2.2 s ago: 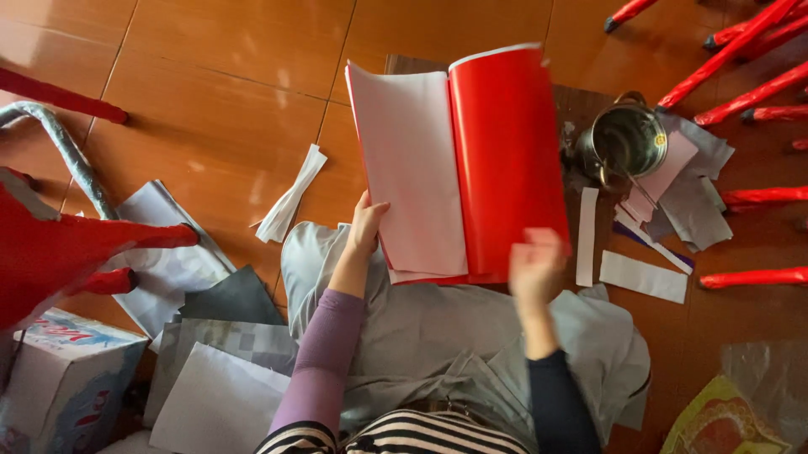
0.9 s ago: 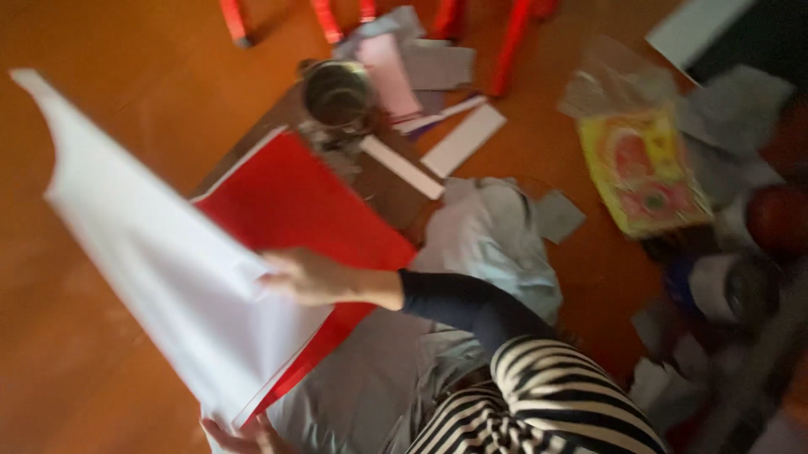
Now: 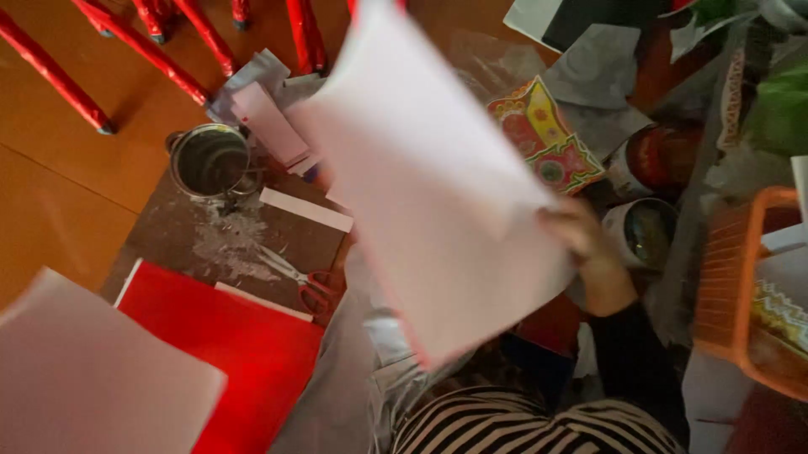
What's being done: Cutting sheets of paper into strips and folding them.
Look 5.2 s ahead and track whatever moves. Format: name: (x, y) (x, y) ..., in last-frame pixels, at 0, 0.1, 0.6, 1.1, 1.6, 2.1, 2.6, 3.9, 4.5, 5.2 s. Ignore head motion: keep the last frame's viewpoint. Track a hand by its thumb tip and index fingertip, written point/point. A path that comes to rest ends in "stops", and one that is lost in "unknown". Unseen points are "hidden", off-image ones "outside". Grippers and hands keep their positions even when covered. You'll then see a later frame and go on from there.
large red paper sheet with white back: (177, 366) (171, 374) (176, 383) (191, 378) (161, 429) (207, 392) (214, 378) (132, 380) (146, 418) (142, 433)
folded stack of white-backed red paper: (429, 195) (482, 160) outside hidden hidden hidden hidden hidden hidden hidden
left hand: (276, 326)/(279, 308) (275, 323)/(275, 305) (245, 292)/(236, 272) (222, 450)/(191, 449) (285, 439)/outside outside outside (178, 444)/(163, 443) outside/(165, 441) outside/(159, 443)
right hand: (538, 216)/(522, 209) (574, 193)/(563, 181) (600, 80)/(610, 68) (302, 391)/(294, 409) (293, 361)/(298, 403) (294, 340)/(296, 353) (302, 345)/(304, 364) (238, 433)/(227, 412) outside/(193, 453) outside

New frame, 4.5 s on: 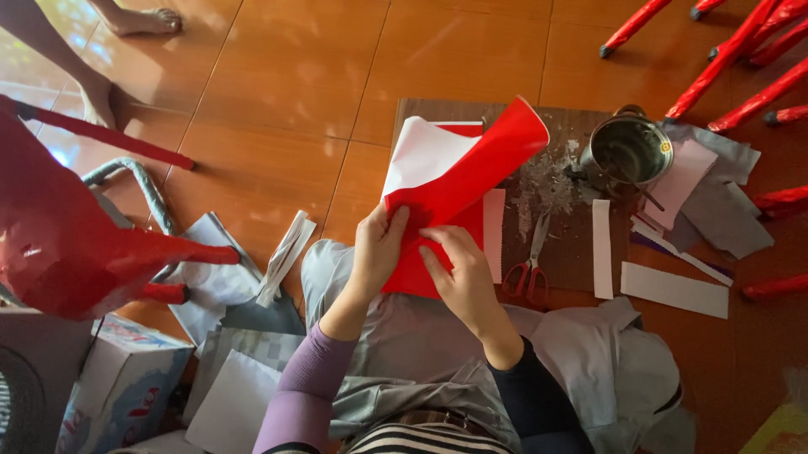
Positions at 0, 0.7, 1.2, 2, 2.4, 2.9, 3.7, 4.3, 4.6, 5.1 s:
large red paper sheet with white back: (444, 189) (432, 190) (426, 188) (373, 158) (355, 135) (325, 134) (454, 205) (448, 233) (444, 228) (481, 117)
left hand: (407, 207)/(416, 204) (399, 204)/(415, 201) (387, 201)/(404, 200) (296, 84)/(307, 54) (241, 73)/(259, 53) (180, 42)/(226, 56) (298, 184)/(298, 180) (329, 211)/(332, 215) (321, 197)/(320, 200) (291, 98)/(295, 108)
right hand: (421, 249)/(424, 230) (414, 250)/(416, 234) (407, 251)/(410, 235) (391, 226)/(416, 196) (424, 205)/(429, 206) (427, 211)/(427, 196) (557, 234)/(546, 223) (583, 260)/(567, 255) (591, 251)/(594, 259) (697, 178)/(699, 169)

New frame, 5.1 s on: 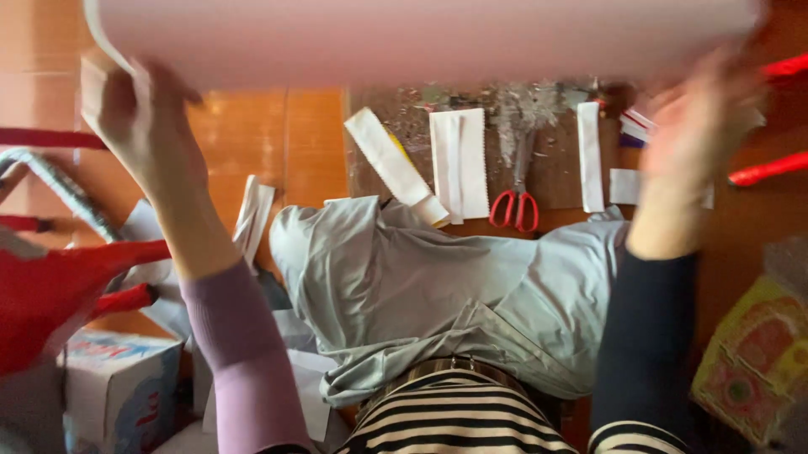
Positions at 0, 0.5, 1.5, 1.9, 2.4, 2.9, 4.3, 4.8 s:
large red paper sheet with white back: (423, 40) (404, 120) (414, 117) (419, 121) (421, 128) (417, 132) (407, 129) (393, 148)
left hand: (147, 60)/(161, 71) (295, 157)/(290, 170) (310, 171)/(307, 178) (313, 180)/(312, 185) (312, 177)/(312, 178) (317, 190)/(312, 196) (318, 201)/(308, 204) (368, 85)/(340, 22)
right hand: (682, 76)/(684, 62) (505, 177)/(501, 176) (515, 159)/(518, 171) (520, 156)/(518, 163) (519, 163)/(518, 169) (516, 162)/(517, 167) (508, 127)/(512, 131) (491, 170)/(490, 160)

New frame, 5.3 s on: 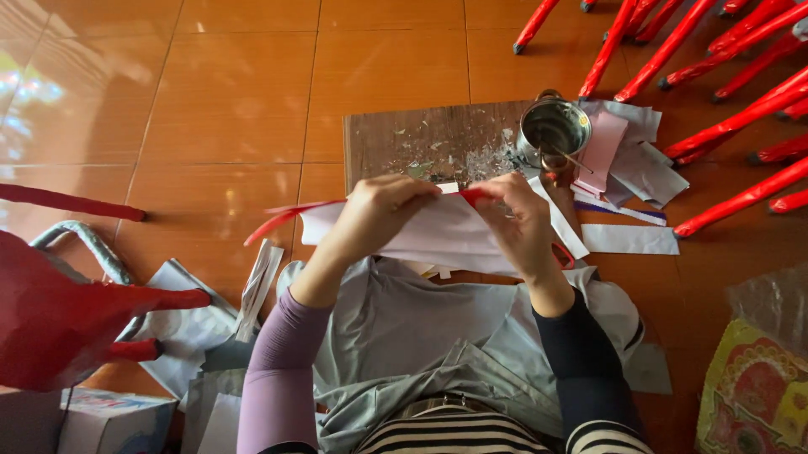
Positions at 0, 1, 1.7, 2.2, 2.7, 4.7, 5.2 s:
large red paper sheet with white back: (429, 230) (438, 251) (440, 241) (441, 242) (438, 241) (503, 143) (436, 137)
left hand: (429, 196)/(433, 188) (435, 224)/(435, 215) (432, 219)/(437, 200) (430, 218)/(438, 198) (430, 212)/(436, 189) (286, 184)/(284, 173) (247, 126)/(251, 123)
right hand: (478, 202)/(478, 187) (466, 218)/(465, 211) (458, 205)/(458, 197) (455, 202)/(454, 196) (459, 198)/(455, 180) unknown

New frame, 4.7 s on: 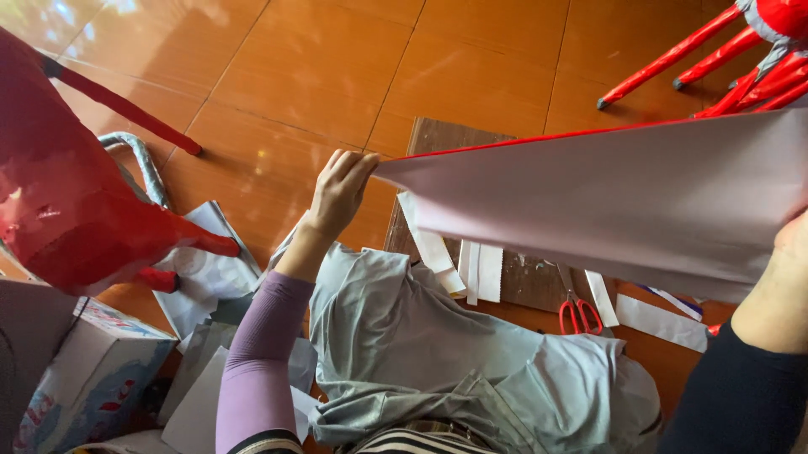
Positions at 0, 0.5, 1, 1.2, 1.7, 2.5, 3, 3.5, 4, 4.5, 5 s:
large red paper sheet with white back: (593, 195) (524, 169) (464, 199) (463, 224) (461, 246) (460, 252) (459, 237) (455, 240) (462, 240) (453, 239) (479, 227)
left hand: (373, 166)/(376, 156) (354, 102)/(357, 101) (358, 219)/(351, 209) (363, 241)/(360, 242) (366, 259)/(364, 256) (364, 267)/(361, 263) (364, 268)/(353, 245) (482, 236)/(481, 210) (465, 196)/(468, 178) (471, 181)/(467, 181) (486, 176)/(486, 175)

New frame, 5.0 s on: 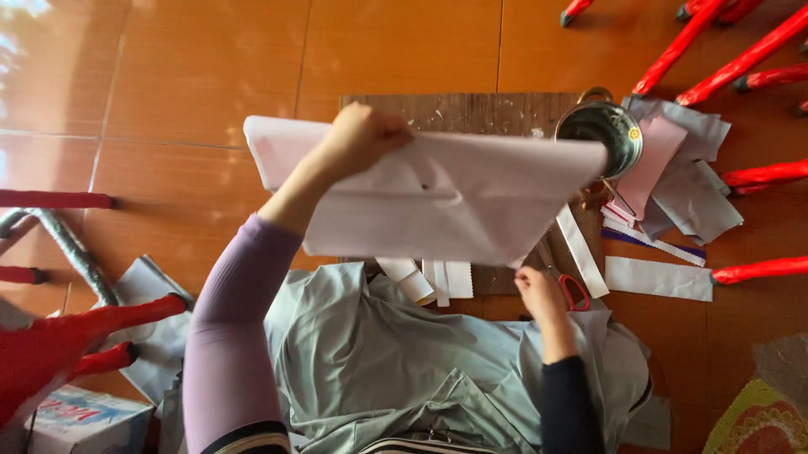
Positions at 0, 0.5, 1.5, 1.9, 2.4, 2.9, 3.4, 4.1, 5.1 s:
large red paper sheet with white back: (423, 195) (435, 298) (298, 305) (448, 341) (444, 273) (437, 251) (413, 254) (374, 258) (398, 256)
left hand: (406, 140)/(407, 136) (421, 298)/(428, 285) (386, 330)/(394, 318) (354, 346)/(362, 330) (289, 289)/(274, 238) (326, 246)/(335, 233) (270, 252)/(277, 242) (245, 259)/(258, 253) (231, 243)/(251, 233)
right hand: (519, 277)/(522, 275) (449, 313)/(445, 299) (507, 360)/(516, 322) (521, 338)/(492, 318) (555, 279)/(528, 259) (538, 225)/(517, 213) (578, 244)/(575, 242) (521, 218)/(506, 206) (571, 206)/(564, 205)

